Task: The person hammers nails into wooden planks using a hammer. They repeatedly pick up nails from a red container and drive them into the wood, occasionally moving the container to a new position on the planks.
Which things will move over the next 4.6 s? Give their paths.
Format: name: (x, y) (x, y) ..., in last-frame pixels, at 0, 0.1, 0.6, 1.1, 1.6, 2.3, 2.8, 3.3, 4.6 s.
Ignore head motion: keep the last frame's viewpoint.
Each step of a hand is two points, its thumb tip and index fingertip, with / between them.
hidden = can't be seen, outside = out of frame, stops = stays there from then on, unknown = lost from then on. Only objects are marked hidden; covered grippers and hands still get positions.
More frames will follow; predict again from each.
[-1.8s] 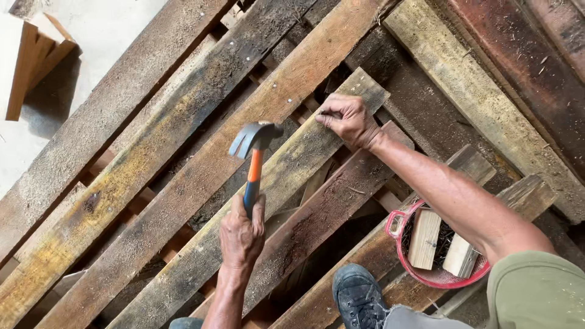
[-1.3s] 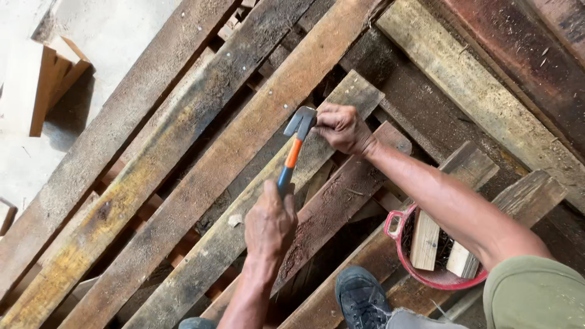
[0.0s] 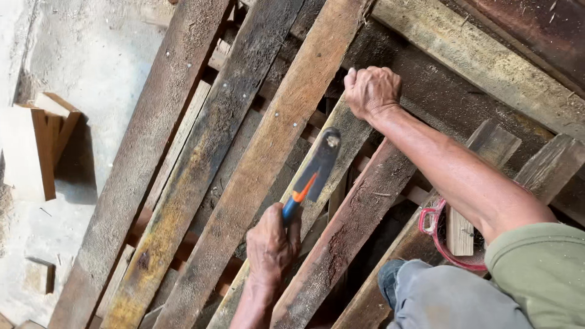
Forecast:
claw hammer with orange and blue handle: (306, 186) (316, 199) (308, 227) (309, 170) (305, 167) (300, 198) (298, 199) (302, 197) (336, 191)
metal nail: hidden hidden hidden hidden hidden (370, 121) (346, 150) (344, 151) hidden
left hand: (296, 214)/(287, 217) (307, 220)/(296, 218) (302, 221)/(292, 226) (306, 212)/(296, 207) (304, 212)/(292, 212) (312, 229)/(304, 236) (312, 229)/(304, 235) (317, 229)/(310, 237) (340, 224)/(330, 230)
right hand: (354, 69)/(364, 93) (355, 69)/(363, 93) (353, 72)/(361, 92) (349, 72)/(358, 86) (347, 75)/(358, 84) (375, 125)/(368, 112) (344, 151)/(342, 145) (343, 151)/(342, 149) (373, 107)/(380, 78)

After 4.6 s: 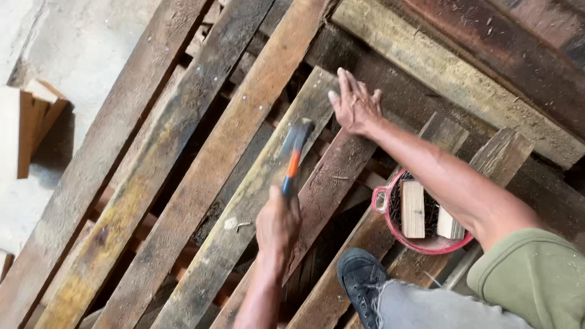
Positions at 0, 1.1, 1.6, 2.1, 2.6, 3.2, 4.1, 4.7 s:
claw hammer with orange and blue handle: (293, 163) (292, 163) (282, 164) (262, 156) (265, 156) (263, 156) (273, 164) (324, 196)
metal nail: hidden hidden hidden hidden (440, 175) (374, 150) (340, 147) (340, 149)
left hand: (296, 195)/(286, 201) (302, 192)/(291, 195) (283, 201)/(271, 204) (274, 187)/(265, 195) (275, 187)/(267, 195) (276, 188)/(269, 196) (279, 197)/(273, 204) (324, 220)/(311, 206)
right hand: (333, 91)/(341, 68) (334, 90)/(342, 67) (443, 141)/(440, 135) (437, 190)/(436, 184) (457, 177)/(452, 173) (375, 154)/(372, 153) (334, 153)/(333, 154) (346, 153)/(336, 154)

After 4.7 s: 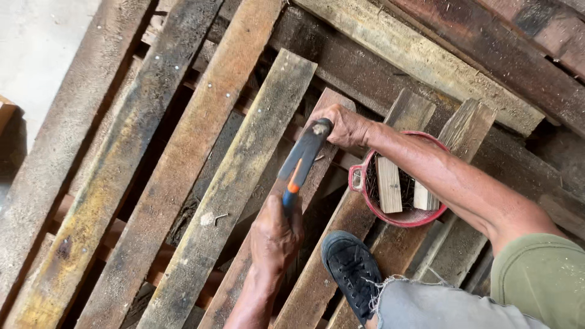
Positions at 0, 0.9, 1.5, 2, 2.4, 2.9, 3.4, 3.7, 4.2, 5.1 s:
claw hammer with orange and blue handle: (296, 176) (271, 213) (280, 152) (286, 172) (301, 158) (238, 182) (235, 181) (233, 181) (151, 196) (157, 198)
red basket of nails and wood blocks: (406, 180) (406, 180) (406, 180) (406, 180) (406, 180) (411, 178) (406, 189) (382, 188) (235, 151) (228, 152)
left hand: (298, 201)/(284, 188) (293, 198)/(281, 204) (282, 195)/(272, 196) (290, 199)/(282, 202) (294, 199)/(283, 196) (248, 211)/(240, 221) (248, 209)/(243, 218) (242, 210)/(238, 220) (176, 216)/(178, 227) (180, 218)/(184, 224)
right hand: (318, 135)/(307, 136) (322, 112)/(352, 81) (323, 112)/(349, 88) (323, 111)/(344, 101) (329, 114)/(352, 109) (437, 154)/(420, 151) (434, 191)/(419, 177) (405, 201)/(395, 189) (266, 173)/(265, 165) (249, 148)/(251, 145)

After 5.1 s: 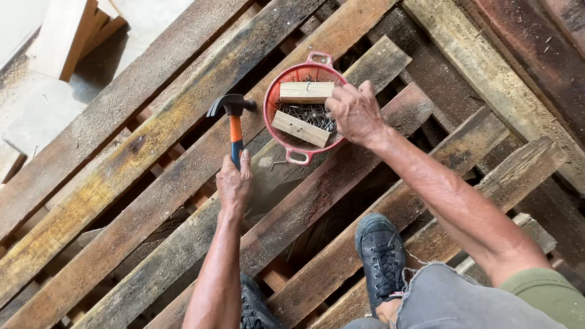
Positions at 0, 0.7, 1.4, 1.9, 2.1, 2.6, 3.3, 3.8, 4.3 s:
claw hammer with orange and blue handle: (235, 128) (236, 128) (239, 128) (237, 128) (238, 129) (255, 91) (387, 150) (391, 161) (386, 153)
small bunch of nails: hidden (354, 106) (423, 138) (436, 133) (424, 137) (418, 135) (411, 138) (418, 145) (455, 144)
left hand: (248, 152)/(245, 162) (248, 152)/(246, 163) (251, 149)/(251, 166) (249, 149)/(250, 167) (249, 150)/(251, 166) (277, 122)/(279, 138) (378, 175)/(364, 177) (379, 186)/(369, 180) (371, 186)/(364, 174)
right hand: (328, 113)/(331, 111) (360, 92)/(354, 92) (427, 135)/(422, 134) (431, 136)/(420, 132) (421, 134)/(414, 132) (424, 127)/(416, 132) (404, 134)/(402, 136) (402, 138)/(400, 137) (455, 140)/(460, 124)

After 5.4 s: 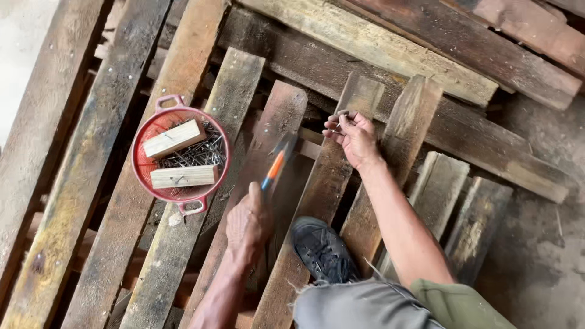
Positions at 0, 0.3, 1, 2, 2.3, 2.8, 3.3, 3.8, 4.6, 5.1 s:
claw hammer with orange and blue handle: (275, 165) (271, 176) (274, 176) (244, 223) (241, 226) (238, 221) (237, 222) (243, 263) (254, 304) (256, 306)
red basket of nails and wood blocks: (181, 154) (181, 154) (181, 154) (181, 154) (176, 158) (187, 156) (239, 150) (231, 172) (224, 243) (224, 243)
small bunch of nails: (343, 122) (334, 127) (307, 113) (216, 142) (212, 145) (226, 143) hidden hidden hidden hidden
left hand: (271, 202)/(261, 198) (272, 202)/(263, 202) (268, 210)/(262, 205) (218, 248)/(211, 242) (221, 244)/(208, 240) (217, 242)/(205, 237) (217, 245)/(201, 238) (230, 285)/(212, 285) (253, 327)/outside outside
right hand: (341, 114)/(340, 113) (339, 115)/(337, 115) (305, 112)/(302, 112) (229, 137)/(232, 127) (212, 147)/(207, 128) (232, 151)/(226, 141) (280, 160)/(277, 143) (271, 176)/(264, 161) (241, 235)/(242, 239) (236, 233)/(232, 233)

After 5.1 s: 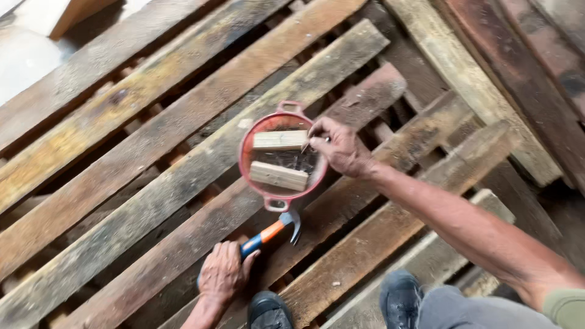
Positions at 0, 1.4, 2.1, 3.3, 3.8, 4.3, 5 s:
claw hammer with orange and blue handle: (269, 233) (372, 182) (407, 174) (403, 168) (404, 179) (392, 166) (429, 187)
few metal nails: (309, 143) (422, 153) (423, 154) (460, 155) (456, 166) (448, 168) (440, 176)
left hand: (257, 253)/(241, 248) (366, 211)/(353, 224) (407, 202)/(393, 205) (395, 194)/(395, 195) (408, 201)/(402, 195) (380, 204)/(370, 202) (425, 219)/(407, 220)
right hand: (313, 140)/(310, 138) (417, 153)/(417, 150) (416, 155)/(415, 148) (465, 149)/(462, 144) (456, 158)/(455, 161) (440, 172)/(439, 171) (434, 178)/(436, 175)

